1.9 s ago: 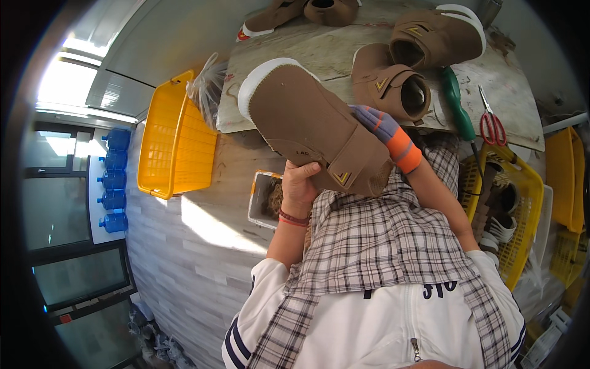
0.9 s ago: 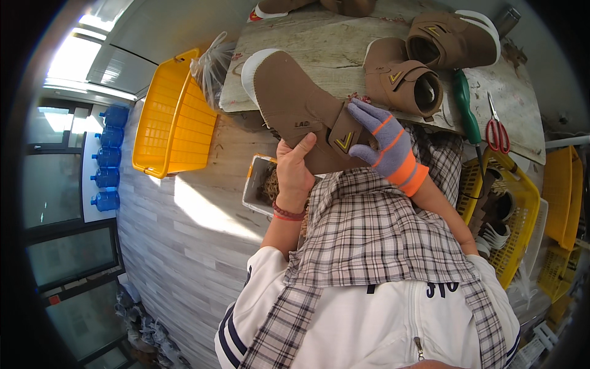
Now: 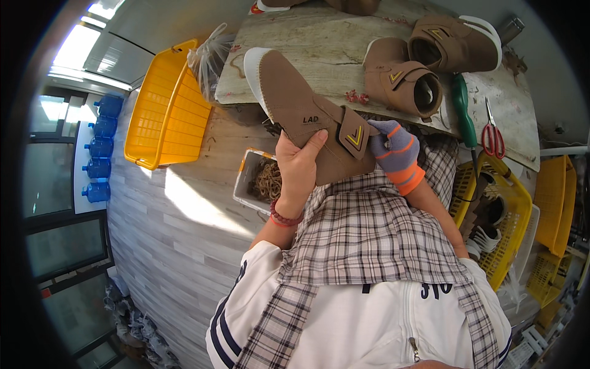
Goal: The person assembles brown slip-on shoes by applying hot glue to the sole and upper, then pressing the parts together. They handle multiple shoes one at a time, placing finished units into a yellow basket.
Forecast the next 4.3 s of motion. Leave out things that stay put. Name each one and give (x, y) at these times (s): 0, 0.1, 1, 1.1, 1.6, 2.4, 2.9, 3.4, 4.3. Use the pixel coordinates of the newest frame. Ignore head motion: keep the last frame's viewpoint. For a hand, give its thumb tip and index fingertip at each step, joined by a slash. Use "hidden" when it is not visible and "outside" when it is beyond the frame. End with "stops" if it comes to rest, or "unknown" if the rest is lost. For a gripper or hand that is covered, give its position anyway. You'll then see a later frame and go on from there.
brown shoe upper with white toe: (309, 120) (309, 123) (286, 129) (291, 139) (308, 164) (321, 136) (344, 138) (340, 144) (330, 141)
left hand: (324, 134)/(316, 118) (323, 134)/(315, 119) (303, 169)/(297, 146) (306, 178)/(303, 155) (314, 202)/(317, 181) (324, 161)/(324, 145) (345, 158)/(346, 149) (330, 153)/(333, 149) (334, 164)/(332, 142)
right hand: (371, 132)/(371, 123) (370, 132)/(371, 125) (359, 146)/(356, 128) (356, 151)/(356, 134) (369, 165)/(370, 166) (365, 179)/(354, 159) (374, 190)/(379, 184) (392, 185)/(397, 179) (382, 162)/(379, 157)

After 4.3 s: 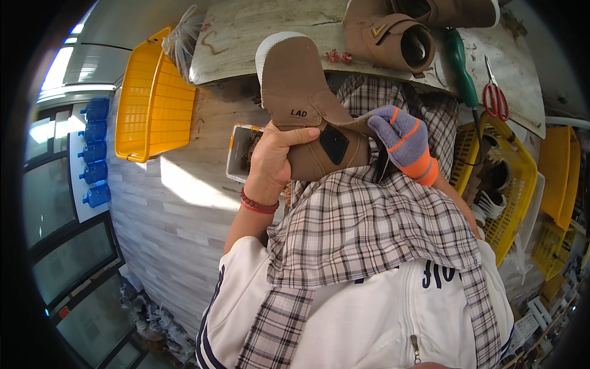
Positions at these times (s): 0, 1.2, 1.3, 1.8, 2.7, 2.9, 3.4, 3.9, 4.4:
brown shoe upper with white toe: (309, 106) (308, 107) (306, 107) (285, 89) (280, 93) (294, 95) (300, 94) (315, 91) (317, 87)
left hand: (315, 131)/(312, 107) (304, 125)/(310, 107) (305, 124)/(311, 108) (290, 137)/(293, 108) (300, 140)/(294, 111) (300, 122)/(293, 101) (300, 115)/(298, 96) (311, 106)/(313, 88) (321, 100)/(321, 82)
right hand: (371, 125)/(367, 119) (365, 139)/(363, 129) (364, 144)/(362, 133) (346, 176)/(356, 146) (337, 141)/(336, 87) (359, 120)/(355, 83) (381, 139)/(378, 134) (358, 113)/(356, 109) (345, 119)/(341, 111)

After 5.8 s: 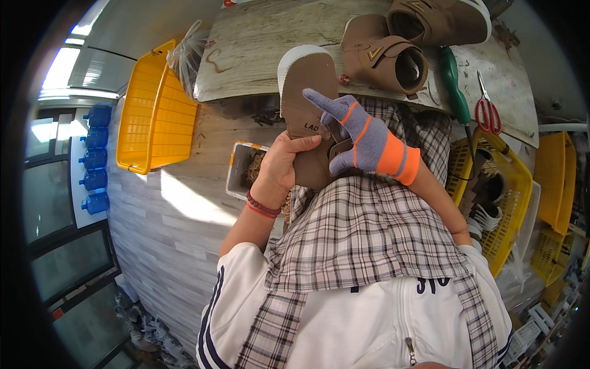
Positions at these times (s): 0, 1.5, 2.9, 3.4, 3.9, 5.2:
brown shoe upper with white toe: (312, 115) (246, 0) stops
brown shoe upper with white toe: (383, 57) (383, 57) (303, 50) (300, 51) (278, 1) outside
brown shoe upper with white toe: (437, 21) (437, 21) (437, 21) (437, 21) (437, 21) outside
green electric scissors: (454, 85) (454, 85) (446, 73) (445, 72) (444, 72) (443, 65)
left hand: (318, 138)/(324, 124) (280, 64)/(267, 54) (289, 82)/(290, 69) (235, 84)/(249, 70) (212, 39)/(219, 25) (379, 27)/(376, 22)
right hand: (336, 168)/(312, 99) (362, 141)/(356, 129) (441, 94)/(456, 79) (441, 90)/(455, 77) stops

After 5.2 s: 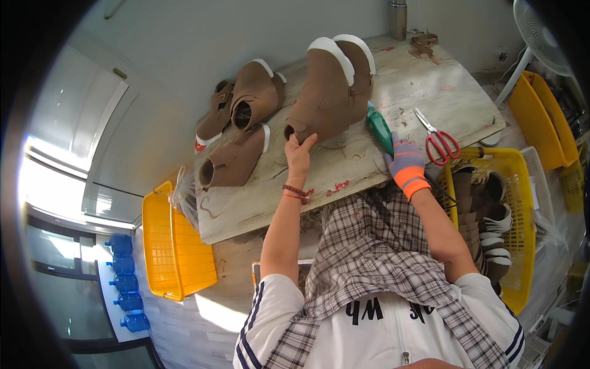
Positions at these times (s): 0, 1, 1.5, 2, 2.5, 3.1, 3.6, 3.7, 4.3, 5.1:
brown shoe upper with white toe: (320, 95) (235, 190) (249, 222) (258, 223) (247, 215) (239, 196) (246, 183) (253, 182) (250, 179) (241, 151)
brown shoe upper with white toe: hidden (245, 159) (260, 188) (269, 184) (256, 167) (243, 150) (249, 137) (253, 133) (254, 132) (259, 118)
green electric scissors: (381, 131) (394, 131) (353, 203) (346, 219) (327, 211) (320, 195) (317, 183) (318, 176) (337, 182) (325, 163)
left hand: (313, 135)/(309, 129) (204, 216)/(204, 202) (210, 242)/(212, 232) (219, 240)/(221, 230) (233, 247)/(227, 227) (272, 239)/(258, 228) (288, 235)/(286, 231) (292, 241)/(291, 234) (282, 227)/(278, 220) (244, 184)/(229, 168)
right hand: (387, 155)/(395, 134) (392, 137)/(397, 142) (369, 218)/(371, 185) (363, 233)/(363, 200) (342, 235)/(345, 196) (335, 222)/(340, 185) (329, 207)/(338, 183) (330, 201)/(339, 180) (347, 203)/(358, 185) (333, 189)/(345, 164)

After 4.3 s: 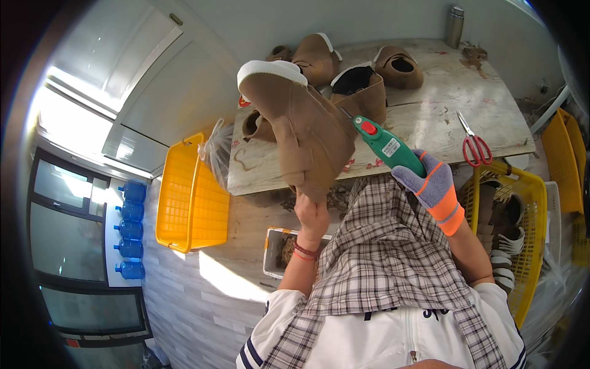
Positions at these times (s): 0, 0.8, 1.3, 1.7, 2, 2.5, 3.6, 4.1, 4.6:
brown shoe upper with white toe: (302, 129) (304, 98) (315, 99) (315, 96) (320, 98) (293, 135) (264, 74) stops
brown shoe upper with white toe: (309, 92) (365, 69) stops
brown shoe upper with white toe: (361, 92) (361, 92) (361, 92) (361, 92) (361, 92) (361, 92) (361, 92) (408, 99) (431, 113)
green electric scissors: (387, 148) (380, 128) (385, 130) (386, 126) (390, 119) (396, 147) (437, 170) (450, 176) (443, 172)
left hand: (319, 185)/(318, 177) (297, 131)/(286, 113) (307, 135)/(296, 116) (329, 147)/(323, 133) (340, 156)/(340, 149) (246, 149)/(253, 132) (357, 113)/(375, 124) (372, 126)/(378, 125) (388, 159)/(381, 143)
right hand: (393, 170)/(402, 159) (382, 153)/(395, 136) (387, 158)/(398, 137) (389, 152)/(399, 138) (394, 143)/(400, 136) (401, 170)/(411, 148) (436, 189)/(443, 179) (447, 192)/(451, 184) (440, 191)/(448, 181)

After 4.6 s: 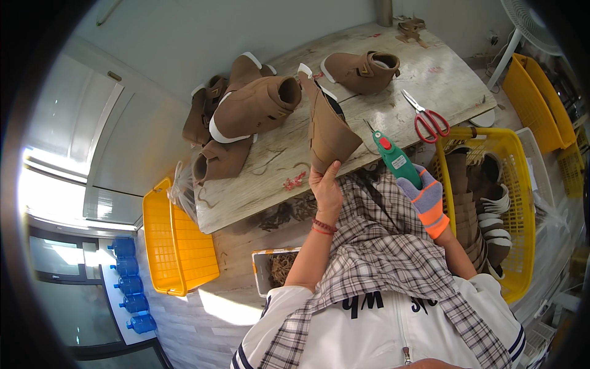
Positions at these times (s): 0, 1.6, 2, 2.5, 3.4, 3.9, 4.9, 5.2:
brown shoe upper with white toe: (328, 125) (338, 96) (290, 46) (305, 62) stops
brown shoe upper with white toe: (361, 71) (361, 71) (361, 71) (369, 72) (343, 103) (346, 103) (354, 111) (331, 123)
green electric scissors: (396, 161) (416, 121) (432, 132) (433, 138) (393, 147) (399, 139) (413, 116) (414, 132)
left hand: (337, 163)/(325, 150) (343, 157)/(331, 141) (319, 70)/(298, 51) (365, 88)/(361, 88) (343, 148)/(341, 143) (346, 154)/(345, 147) (341, 164)/(339, 156) (296, 132)/(304, 134)
right hand: (397, 180)/(405, 167) (418, 139)/(417, 141) (434, 148)/(431, 151) (433, 153)/(432, 154) (393, 168)/(405, 150) (400, 158)/(407, 150) (416, 135)/(417, 138) (415, 150)/(419, 147)

